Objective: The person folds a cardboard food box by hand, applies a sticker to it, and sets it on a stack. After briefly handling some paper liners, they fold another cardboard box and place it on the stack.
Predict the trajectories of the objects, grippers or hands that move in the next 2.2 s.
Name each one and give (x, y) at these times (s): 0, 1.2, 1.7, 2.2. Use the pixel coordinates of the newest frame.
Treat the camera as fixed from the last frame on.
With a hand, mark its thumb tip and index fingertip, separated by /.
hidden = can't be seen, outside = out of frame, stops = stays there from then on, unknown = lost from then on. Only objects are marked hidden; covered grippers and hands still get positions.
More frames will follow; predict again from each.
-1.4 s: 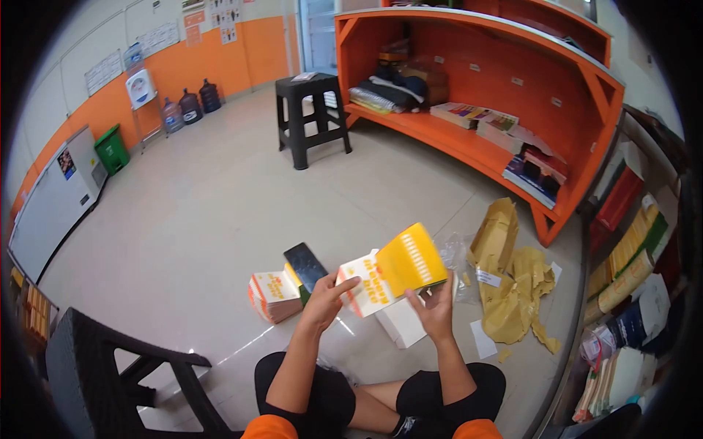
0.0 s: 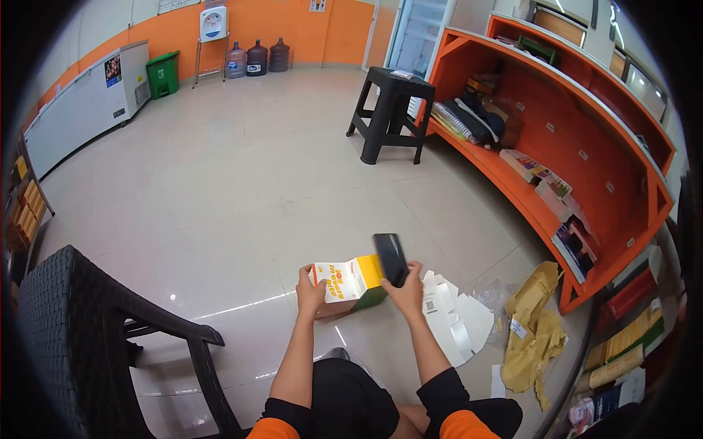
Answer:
black smartphone: (391, 259) (388, 279) (388, 279) (383, 275)
left hand: (323, 281)/(312, 267) (349, 307)/(348, 279) unknown

